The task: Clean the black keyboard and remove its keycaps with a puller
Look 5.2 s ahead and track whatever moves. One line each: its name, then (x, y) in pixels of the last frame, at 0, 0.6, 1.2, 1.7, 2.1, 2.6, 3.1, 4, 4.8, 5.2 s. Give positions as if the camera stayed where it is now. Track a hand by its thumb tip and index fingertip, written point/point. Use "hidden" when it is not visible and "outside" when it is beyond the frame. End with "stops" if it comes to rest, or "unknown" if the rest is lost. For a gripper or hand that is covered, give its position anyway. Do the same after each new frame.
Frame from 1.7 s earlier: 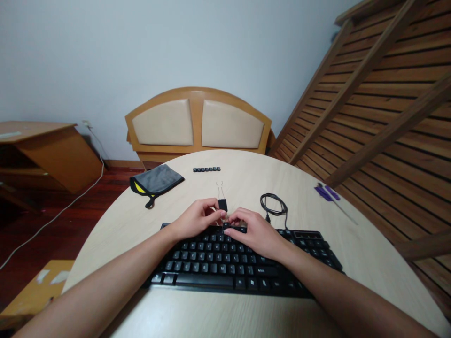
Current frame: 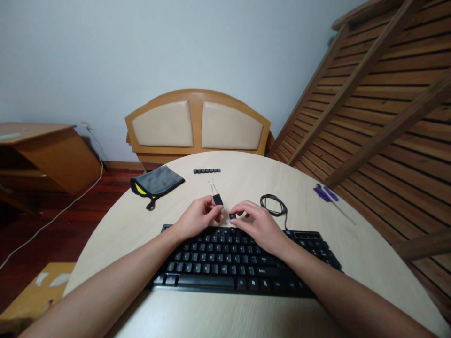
black wire keycap puller: (218, 200) (219, 203) (220, 203) (220, 203) (220, 203) (219, 203) (220, 203) (225, 208) (231, 213) (230, 212)
black keycap: (233, 216) (230, 174) (224, 170) stops
left hand: (226, 206)/(220, 214) (224, 210)/(220, 216) (223, 210)/(219, 216) (223, 210)/(219, 216) (223, 210)/(219, 216) (223, 210)/(219, 216) (223, 210)/(219, 216) (228, 217)/(223, 224) (232, 220)/(223, 228) (232, 220)/(225, 228)
right hand: (232, 219)/(229, 216) (227, 177)/(230, 174) (223, 172)/(226, 169) (222, 171)/(224, 168) (219, 172)/(220, 167) (218, 171)/(220, 166) unknown

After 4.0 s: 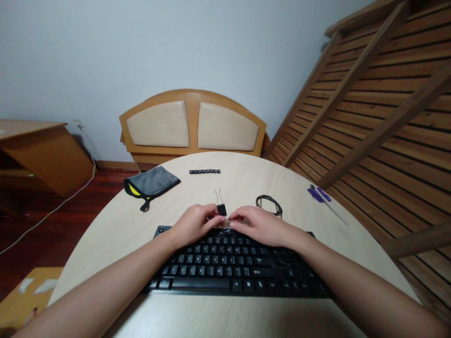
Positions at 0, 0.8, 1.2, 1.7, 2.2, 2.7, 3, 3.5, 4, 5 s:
black wire keycap puller: (221, 209) (227, 214) (226, 213) (229, 219) (223, 208) (222, 207) (223, 208) (221, 206) (222, 209) (217, 207)
black keycap: (228, 231) (228, 231) (228, 231) (228, 230) (228, 230) (232, 224) (232, 225) (231, 227) (231, 228) (234, 223)
left hand: (224, 218)/(219, 225) (227, 221)/(219, 229) (228, 221)/(220, 229) (229, 225)/(221, 232) (229, 215)/(221, 222) (228, 215)/(224, 221) (228, 217)/(224, 221) (229, 216)/(225, 221) (230, 218)/(224, 223) (232, 215)/(226, 218)
right hand: (232, 225)/(229, 224) (233, 233)/(227, 230) (233, 232)/(230, 233) (231, 233)/(229, 233) (229, 232)/(227, 229) (231, 230)/(229, 226) (231, 230)/(228, 227) (231, 232)/(228, 227) (230, 231)/(229, 231) (234, 227)/(231, 221)

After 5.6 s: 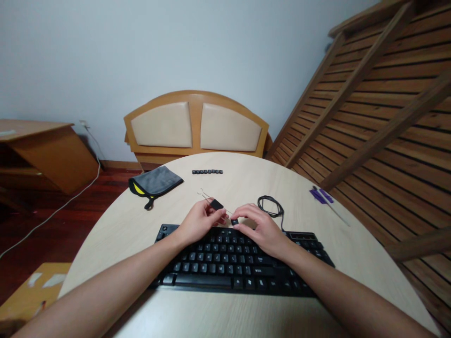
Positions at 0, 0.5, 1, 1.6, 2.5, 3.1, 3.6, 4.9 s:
black wire keycap puller: (216, 206) (220, 210) (221, 211) (220, 211) (223, 211) (232, 211) (230, 212) (233, 221)
black keycap: (235, 222) (234, 179) (227, 171) stops
left hand: (229, 211)/(225, 214) (228, 216)/(226, 220) (229, 217)/(225, 221) (229, 217)/(226, 220) (232, 219)/(229, 222) (236, 220)/(232, 223) (235, 220)/(233, 225) (234, 227)/(231, 230)
right hand: (235, 224)/(231, 220) (233, 180)/(231, 178) (225, 173)/(227, 170) unknown

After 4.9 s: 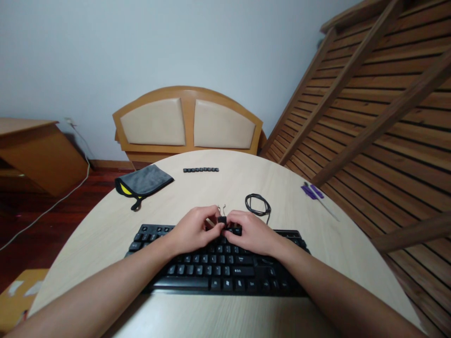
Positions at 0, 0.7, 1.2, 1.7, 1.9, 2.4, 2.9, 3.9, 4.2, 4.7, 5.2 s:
black wire keycap puller: (222, 220) (216, 205) (217, 207) (213, 203) (213, 203) (213, 205) (210, 204) (213, 207) stops
black keycap: hidden (222, 228) (225, 221) (227, 216) (227, 217) (232, 211) (235, 199) (223, 169) stops
left hand: (223, 226)/(220, 229) (224, 211)/(213, 216) (224, 213)/(215, 214) (223, 209)/(216, 210) (225, 209)/(215, 210) (226, 209)/(212, 211) (223, 204)/(213, 208) (225, 209)/(216, 213) (225, 210)/(216, 213) (226, 210)/(217, 213) (226, 211)/(222, 214)
right hand: (226, 233)/(225, 234) (223, 229)/(219, 229) (223, 228)/(224, 216) (225, 219)/(223, 219) (224, 219)/(224, 219) (228, 212)/(229, 212) (234, 197)/(235, 198) (221, 170)/(223, 167) (219, 170)/(221, 167) (219, 170)/(221, 166) (237, 203)/(234, 202)

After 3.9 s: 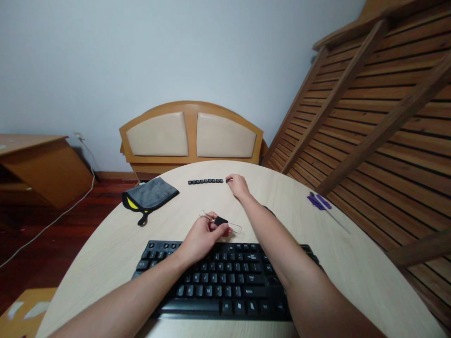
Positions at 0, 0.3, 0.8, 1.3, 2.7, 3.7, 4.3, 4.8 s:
black wire keycap puller: (221, 222) (221, 221) (221, 221) (222, 221) (234, 231) (231, 227) stops
black keycap: hidden hidden hidden hidden (236, 248) (240, 247) (238, 193) (232, 181)
left hand: (232, 224)/(224, 227) (233, 224)/(224, 228) (233, 225)/(225, 228) (233, 226)/(230, 229) (237, 236)/(233, 244) (238, 234)/(235, 239) (234, 233)/(232, 236) (233, 233)/(231, 236)
right hand: (225, 181)/(227, 178) (223, 181)/(225, 178) (223, 181)/(225, 177) (244, 215)/(241, 214) (239, 249)/(238, 250) (240, 254)/(237, 249) (239, 197)/(236, 193) (229, 183)/(232, 179)

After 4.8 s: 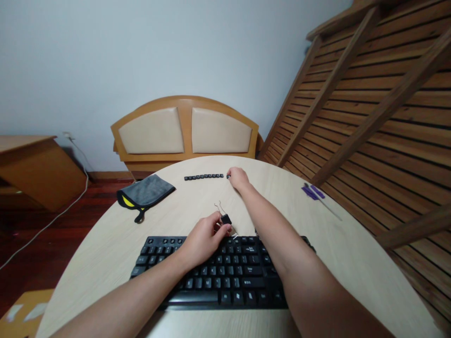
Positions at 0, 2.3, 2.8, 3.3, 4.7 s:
black keyboard: (227, 270) (227, 270) (227, 270) (227, 270) (219, 278)
left hand: (230, 225)/(228, 228) (230, 226)/(229, 229) (230, 226)/(229, 228) (230, 226)/(229, 229) (230, 234)/(225, 241)

